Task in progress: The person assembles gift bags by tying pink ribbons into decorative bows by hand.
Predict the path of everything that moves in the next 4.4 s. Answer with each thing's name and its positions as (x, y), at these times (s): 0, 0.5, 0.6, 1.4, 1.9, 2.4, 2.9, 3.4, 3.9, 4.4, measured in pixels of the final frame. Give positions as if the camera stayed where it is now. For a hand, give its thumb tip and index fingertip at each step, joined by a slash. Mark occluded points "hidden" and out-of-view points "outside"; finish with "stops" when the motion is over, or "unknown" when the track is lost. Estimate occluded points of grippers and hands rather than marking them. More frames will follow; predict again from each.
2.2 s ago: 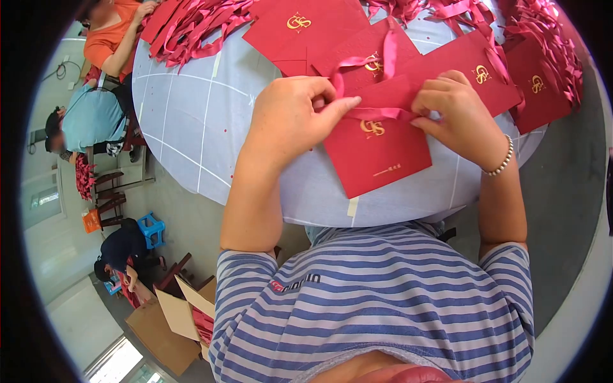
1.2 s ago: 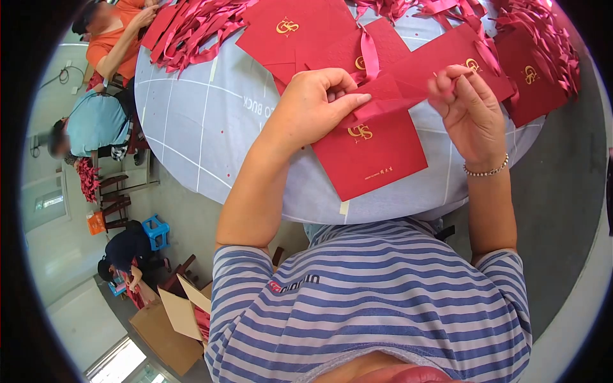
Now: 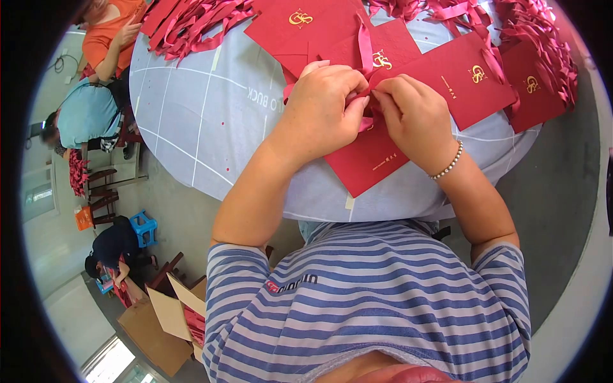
red paper gift bag with gold logo: (368, 148) (370, 149) (371, 148) (372, 144) (381, 156) (374, 169) (368, 154) (368, 155) (373, 154) (380, 163)
pink satin ribbon: (368, 119) (368, 120) (371, 122) (378, 127) (396, 137) (389, 140) (373, 106) (373, 95) (376, 111) (363, 101)
left hand: (365, 101)/(360, 93) (363, 102)/(358, 97) (364, 104)/(360, 98) (367, 104)/(365, 95) (380, 122)/(380, 114) (379, 140)/(381, 133) (363, 103)/(366, 104) (362, 107)/(365, 109) (370, 115)/(373, 110) (382, 135)/(385, 127)
right hand: (378, 95)/(384, 93) (382, 98)/(384, 94) (387, 100)/(388, 95) (384, 96)/(391, 89) (390, 105)/(397, 103) (379, 77)/(381, 76) (395, 131)/(376, 121) (373, 118)/(388, 112) (370, 93)/(382, 93) (343, 92)/(370, 108)

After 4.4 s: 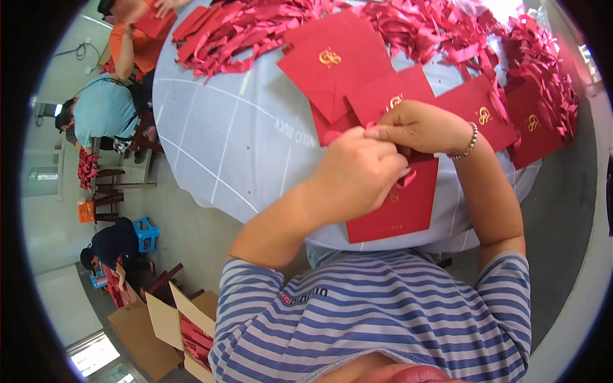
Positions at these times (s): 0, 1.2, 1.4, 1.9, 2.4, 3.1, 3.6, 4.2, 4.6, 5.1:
red paper gift bag with gold logo: (395, 199) (401, 220) (401, 222) (396, 210) (398, 208) (405, 214) (534, 180) (521, 138) stops
pink satin ribbon: (383, 144) (368, 137) (369, 136) (378, 128) (384, 148) (426, 167) (563, 168) (541, 125) stops
red gift bag with ribbon handles: (477, 115) (477, 115) (477, 115) (477, 115) (477, 115) (471, 115) (553, 126) hidden hidden hidden
flat red paper bag without ribbon: (391, 94) (391, 94) (391, 94) (391, 94) (391, 94) (391, 94) (391, 94) (400, 118) (395, 118) (402, 128)
left hand: (398, 175)/(401, 168) (405, 191)/(404, 188) (407, 186)/(405, 183) (413, 188)/(405, 178) (413, 185)/(400, 181) (433, 189)/(425, 181) (557, 184)/(565, 167) (417, 112)/(415, 89) (398, 128)/(385, 92) (385, 124)/(373, 92)
right hand: (366, 134)/(388, 149) (360, 133)/(376, 138) (366, 129)/(378, 131) (414, 150)/(414, 158) (420, 141)/(427, 140) (493, 130)/(492, 147) (560, 150)/(560, 145) (561, 174)/(566, 167) (440, 129)/(447, 102) (423, 102)/(426, 102)

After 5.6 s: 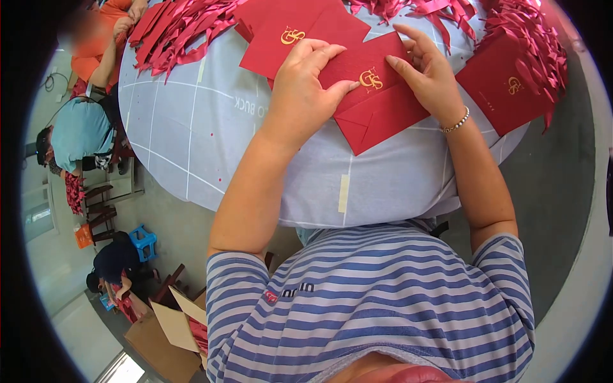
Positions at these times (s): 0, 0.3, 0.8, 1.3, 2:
flat red paper bag without ribbon: (374, 94) (376, 102) (383, 109) (377, 99) (373, 100)
pink satin ribbon: hidden hidden hidden (436, 12) (372, 44)
left hand: (353, 83)/(342, 50) (357, 88)/(353, 57) (351, 88)/(332, 82) (338, 80)/(326, 73) (336, 78)/(328, 66)
right hand: (389, 58)/(390, 35) (375, 77)/(370, 46) (425, 36)/(420, 30) (428, 35)/(430, 33) (359, 74)/(358, 69)

